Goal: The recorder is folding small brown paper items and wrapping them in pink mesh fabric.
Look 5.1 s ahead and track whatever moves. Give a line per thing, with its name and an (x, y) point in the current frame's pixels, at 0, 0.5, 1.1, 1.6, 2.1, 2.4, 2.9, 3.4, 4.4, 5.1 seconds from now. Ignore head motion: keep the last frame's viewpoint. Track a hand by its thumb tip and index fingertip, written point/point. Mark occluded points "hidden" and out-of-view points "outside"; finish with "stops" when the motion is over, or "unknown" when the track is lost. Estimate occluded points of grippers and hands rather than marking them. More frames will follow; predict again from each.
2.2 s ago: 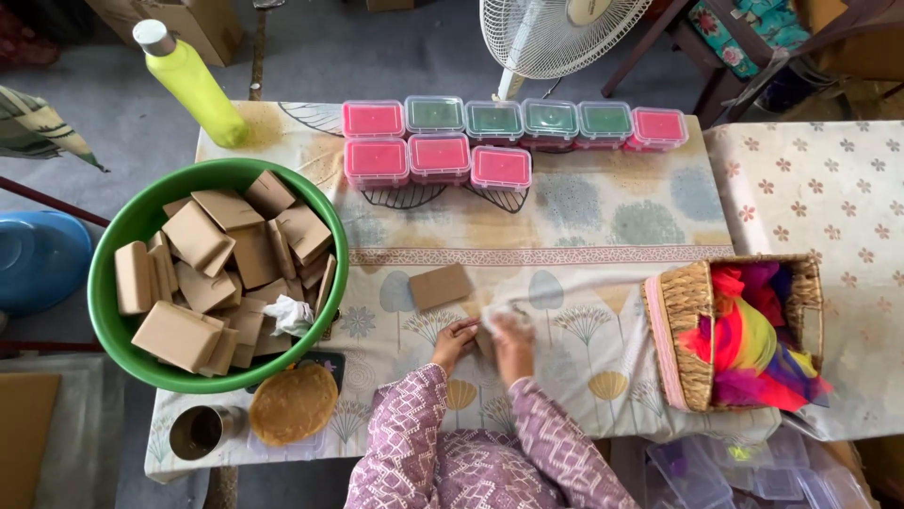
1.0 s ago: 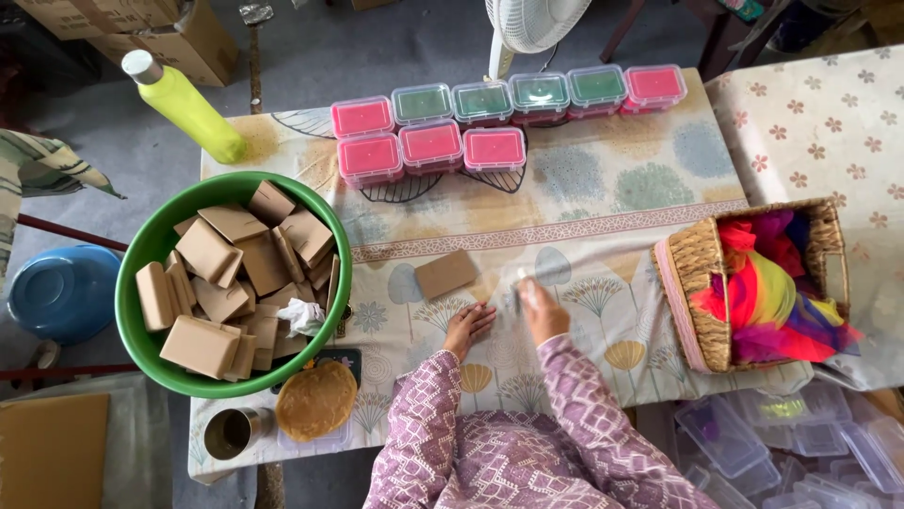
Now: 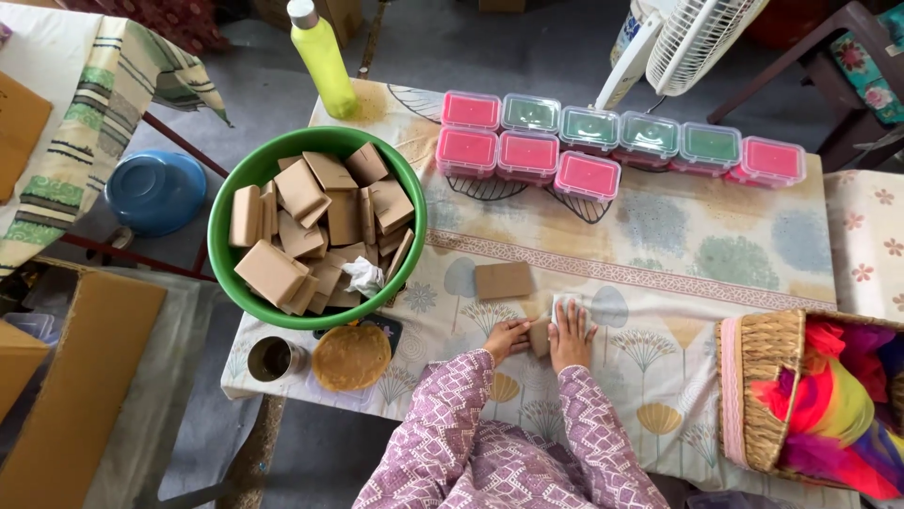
folded brown paper packet: (544, 336) (542, 337) (569, 327) (566, 336) (565, 338) (547, 334) (553, 337) (563, 337) (558, 328) (559, 323)
small white wiping cloth: (566, 310) (557, 327) (588, 308) (555, 329) (548, 322) (566, 322) (560, 324) (565, 323) (557, 319) (593, 315)
left hand: (528, 322)/(535, 320) (528, 322)/(533, 321) (523, 314)/(537, 322) (531, 324)/(534, 321) (529, 321)/(534, 320) (524, 317)/(531, 319) (537, 305)/(534, 291) (552, 186)/(596, 161) (117, 174)/(69, 183) (534, 307)/(529, 303)
right hand: (549, 324)/(561, 300) (521, 347)/(549, 314) (583, 322)/(593, 301) (524, 346)/(546, 318) (542, 338)/(547, 312) (521, 347)/(555, 310) (533, 352)/(551, 312) (538, 354)/(552, 315) (533, 349)/(546, 311) (588, 325)/(597, 314)

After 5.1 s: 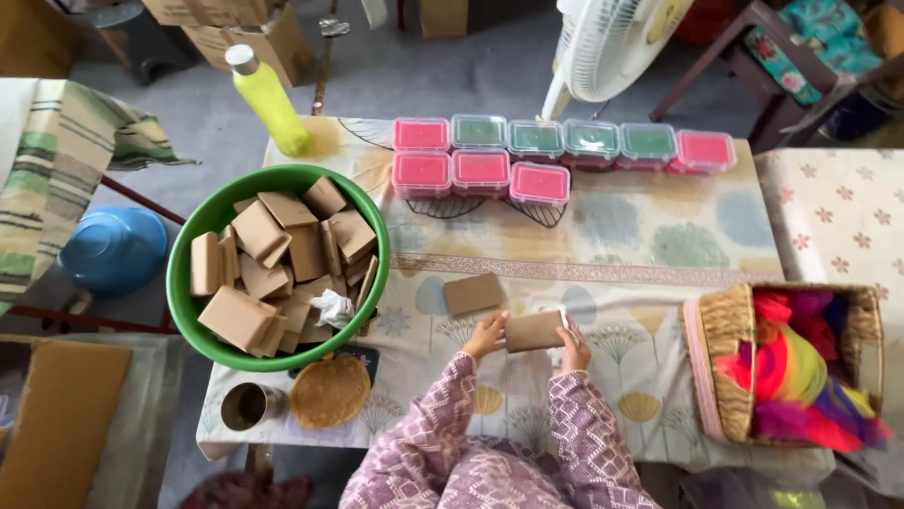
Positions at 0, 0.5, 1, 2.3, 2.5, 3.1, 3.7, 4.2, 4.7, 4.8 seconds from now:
folded brown paper packet: (534, 331) (533, 337) (534, 336) (521, 345) (525, 339) (525, 336) (525, 339) (529, 339) (517, 348) (522, 345)
small white wiping cloth: (565, 320) (521, 332) (521, 336) (540, 331) (542, 329) (539, 314) (539, 323) (561, 330) (545, 319) (551, 313)
left hand: (508, 318)/(503, 315) (498, 334)/(504, 334) (497, 333)/(502, 334) (499, 339)/(504, 342) (500, 338)/(505, 340) (502, 336)/(506, 337) (499, 330)/(507, 336) (498, 326)/(505, 334) (490, 326)/(501, 337) (497, 332)/(503, 336)
right hand: (562, 330)/(569, 317) (501, 356)/(508, 326) (485, 374)/(511, 332) (509, 349)/(530, 321) (504, 353)/(529, 322) (501, 345)/(530, 301) (509, 355)/(530, 313) (543, 326)/(554, 320) (515, 340)/(534, 310) (526, 329)/(541, 304)

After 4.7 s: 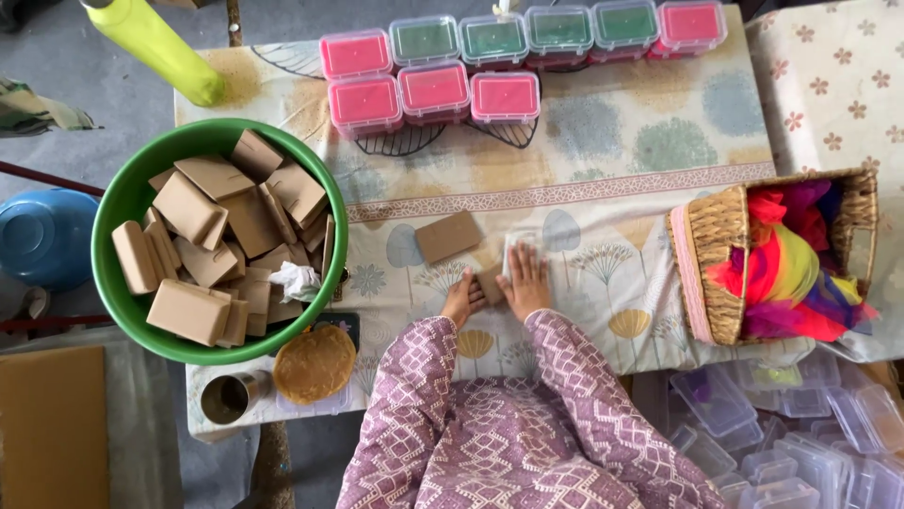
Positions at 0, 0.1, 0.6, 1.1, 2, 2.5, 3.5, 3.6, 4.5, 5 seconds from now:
folded brown paper packet: (497, 281) (501, 278) (511, 271) (508, 262) (514, 269) (497, 263) (511, 289) (510, 288) (504, 272) (503, 272)
small white wiping cloth: (521, 249) (527, 240) (496, 262) (522, 237) (496, 268) (516, 263) (536, 253) (534, 252) (360, 313) (277, 289)
left hand: (466, 263)/(480, 271) (474, 268)/(481, 270) (459, 259)/(479, 271) (467, 261)/(485, 268) (477, 273)/(485, 273) (479, 271)/(491, 271) (490, 283)/(491, 277) (491, 283)/(491, 276) (326, 318)/(331, 312) (272, 293)/(255, 289)
right hand: (493, 275)/(508, 241) (503, 261)/(516, 232) (473, 299)/(480, 261) (521, 257)/(523, 234) (465, 308)/(483, 266) (519, 279)/(519, 252) (518, 277)/(525, 249) (527, 272)/(524, 250) (455, 310)/(449, 307) (508, 304)/(513, 271)

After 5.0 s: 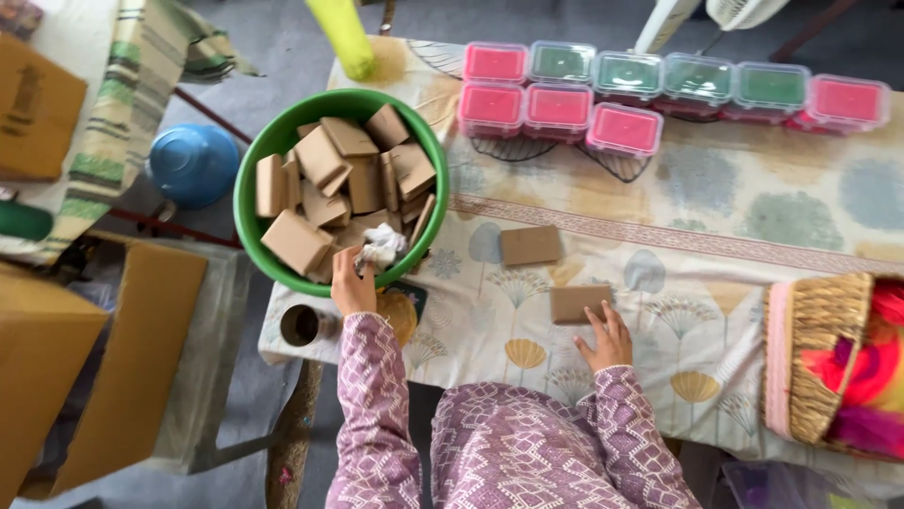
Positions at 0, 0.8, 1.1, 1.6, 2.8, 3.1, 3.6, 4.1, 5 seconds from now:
folded brown paper packet: (581, 304) (587, 314) (596, 328) (659, 335) (572, 288) (577, 288) (585, 291) (594, 296) (600, 296)
folded brown paper packet: (530, 246) (539, 247) (539, 255) (575, 298) (561, 296) (567, 289) (577, 290) (583, 292) hidden
left hand: (371, 256)/(359, 248) (525, 271)/(522, 228) (533, 281)/(513, 244) (569, 315)/(549, 282) (547, 311)/(538, 283) (557, 308)/(548, 290) (556, 306)/(552, 276) (556, 302)/(564, 279) (553, 282)/(542, 270)
right hand: (574, 337)/(589, 306) (579, 335)/(593, 295) (576, 346)/(607, 309) (677, 339)/(651, 327) (557, 304)/(601, 293) (562, 310)/(594, 291) (595, 307)/(606, 278) (600, 309)/(618, 284) (605, 292)/(626, 288)

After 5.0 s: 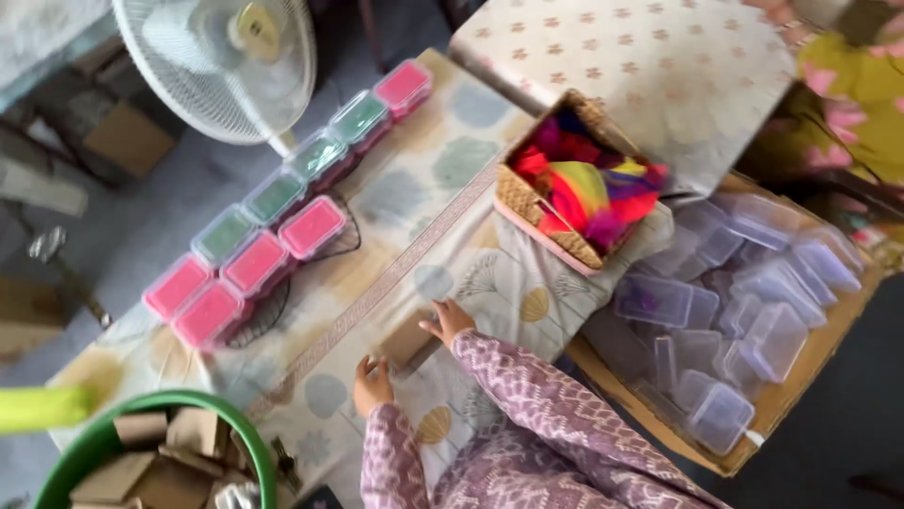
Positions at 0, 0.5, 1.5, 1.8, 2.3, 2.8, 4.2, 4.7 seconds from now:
pink mesh fabric piece: hidden hidden hidden hidden hidden hidden (527, 181) (507, 245)
left hand: (393, 355)/(380, 354) (408, 388)/(392, 375) (428, 352)/(423, 344) (415, 370)/(411, 361) (392, 404)/(389, 396) (382, 403)/(376, 394) (488, 293)/(486, 286) (494, 253)/(491, 238)
right hand: (429, 321)/(438, 302) (471, 380)/(463, 366) (551, 250)/(545, 242) (546, 258)/(541, 250) (559, 265)/(556, 256) (587, 217)/(584, 208) (515, 176)/(521, 172) (522, 240)/(520, 241)

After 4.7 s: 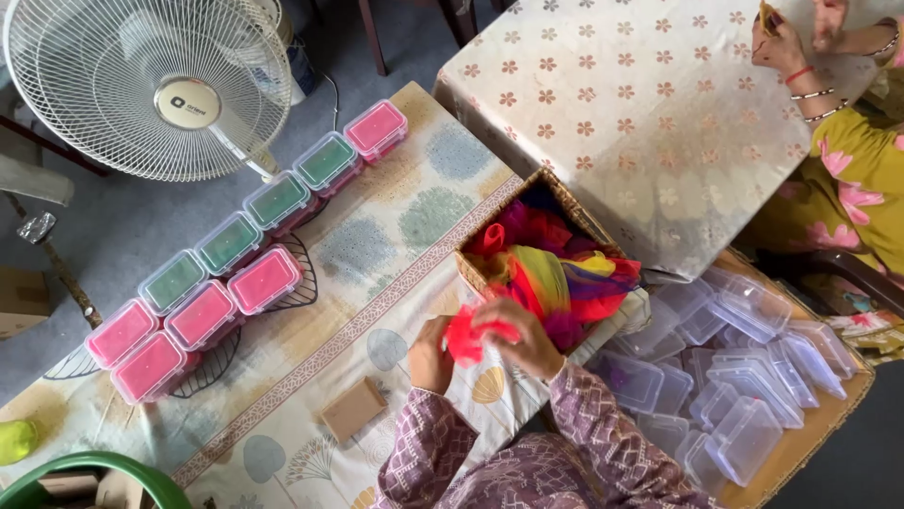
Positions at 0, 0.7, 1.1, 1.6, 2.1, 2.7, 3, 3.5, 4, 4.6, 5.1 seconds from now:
pink mesh fabric piece: (470, 334) (417, 411) (417, 417) (414, 423) (375, 453) (398, 418) (424, 398) (400, 435) (379, 410) (398, 413) (387, 406)
left hand: (459, 335)/(456, 319) (396, 395)/(396, 394) (413, 409)/(394, 386) (376, 442)/(377, 437) (371, 441)/(371, 428) (369, 427)/(366, 420) (384, 428)/(383, 417) (390, 426)/(384, 417) (382, 437)/(352, 420) (327, 443)/(323, 433) (297, 451)/(298, 438)
right hand: (481, 339)/(482, 334) (500, 275)/(496, 259) (420, 390)/(415, 385) (427, 380)/(422, 362) (368, 474)/(352, 429) (397, 411)/(401, 403) (379, 453)/(363, 405) (384, 396)/(382, 390) (385, 388)/(386, 384) (429, 344)/(430, 339) (447, 329)/(449, 322)

